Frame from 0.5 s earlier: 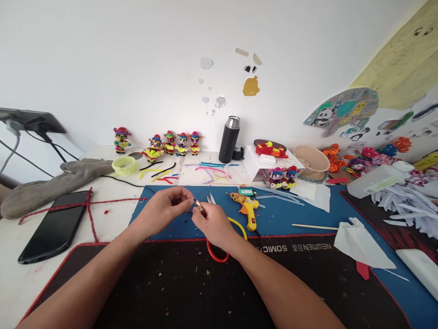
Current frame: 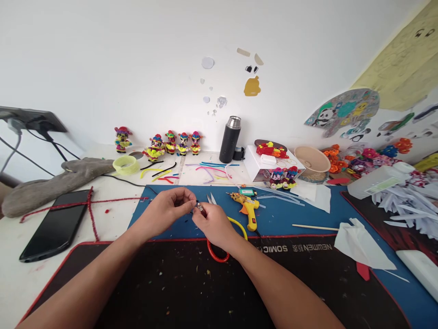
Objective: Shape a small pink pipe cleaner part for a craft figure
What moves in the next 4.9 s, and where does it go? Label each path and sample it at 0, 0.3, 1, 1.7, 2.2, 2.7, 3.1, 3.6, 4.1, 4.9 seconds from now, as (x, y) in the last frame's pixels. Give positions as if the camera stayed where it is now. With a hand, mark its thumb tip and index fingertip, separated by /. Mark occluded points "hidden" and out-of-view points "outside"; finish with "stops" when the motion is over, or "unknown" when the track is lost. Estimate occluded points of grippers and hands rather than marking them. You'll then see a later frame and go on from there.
small lighter with pink button and metal top: (201, 208) (201, 208) (206, 203) stops
right hand: (193, 211)/(202, 220) (192, 211)/(203, 219) (197, 198)/(201, 208) (198, 198)/(207, 205) (198, 198)/(204, 206) (196, 201)/(200, 208) (197, 200)/(200, 206) (197, 198)/(201, 204) (198, 199)/(209, 209) (198, 199)/(201, 205)

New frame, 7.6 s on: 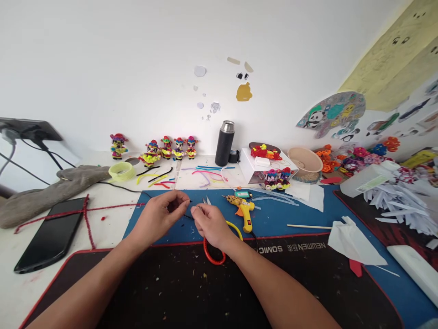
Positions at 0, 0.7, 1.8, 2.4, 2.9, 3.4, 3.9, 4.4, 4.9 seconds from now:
right hand: (189, 207)/(199, 220) (189, 213)/(198, 223) (188, 214)/(196, 224) (186, 208)/(197, 219) (194, 201)/(200, 207) stops

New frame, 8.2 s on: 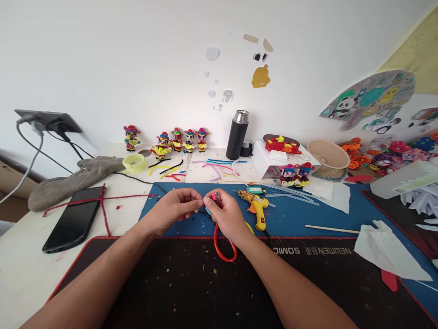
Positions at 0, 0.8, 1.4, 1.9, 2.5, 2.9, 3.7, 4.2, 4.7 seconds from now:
small lighter with pink button and metal top: (216, 199) (215, 199) (216, 200) (215, 199) (211, 203) (209, 206) stops
tiny dark pipe cleaner piece: (203, 200) (203, 200) (203, 200) (201, 198) (198, 193) (199, 195) (202, 200) (202, 200) (200, 196)
left hand: (208, 201)/(201, 206) (207, 202)/(201, 206) (207, 202)/(201, 206) (204, 199)/(198, 203) (201, 196)/(195, 198) (202, 196)/(197, 199) (204, 201)/(199, 205) (205, 202)/(200, 205) (204, 198)/(198, 202)
right hand: (204, 196)/(206, 202) (204, 198)/(206, 202) (204, 197)/(205, 202) (204, 196)/(206, 201) (200, 199)/(205, 213) (198, 202)/(208, 218) (198, 208)/(206, 218) (198, 207)/(206, 218) (195, 206)/(201, 212)

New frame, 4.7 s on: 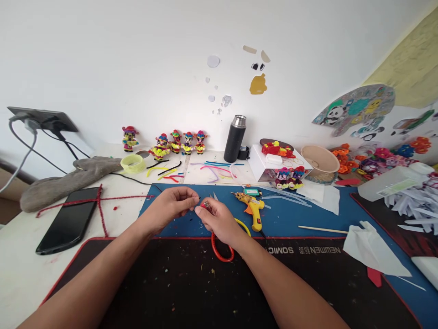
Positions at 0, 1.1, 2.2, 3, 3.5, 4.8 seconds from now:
small lighter with pink button and metal top: (206, 207) (213, 201) stops
right hand: (194, 207)/(200, 213) (203, 199)/(205, 205) stops

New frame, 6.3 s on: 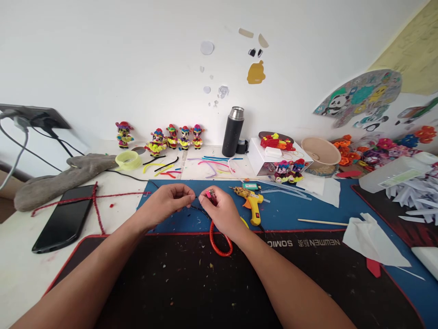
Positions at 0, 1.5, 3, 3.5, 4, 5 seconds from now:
small lighter with pink button and metal top: (211, 196) (210, 196) (208, 201) (207, 201) (205, 202) (204, 203)
tiny dark pipe cleaner piece: (196, 196) (191, 220) hidden hidden hidden hidden
left hand: (199, 198)/(194, 201) (188, 219)/(185, 223) (186, 211)/(182, 217) (184, 220)/(184, 223) (184, 224)/(186, 227) (190, 215)/(186, 220)
right hand: (200, 195)/(202, 199) (201, 196)/(201, 200) (197, 200)/(197, 203) (197, 200)/(197, 204) (196, 202)/(196, 205) (196, 203)/(196, 205)

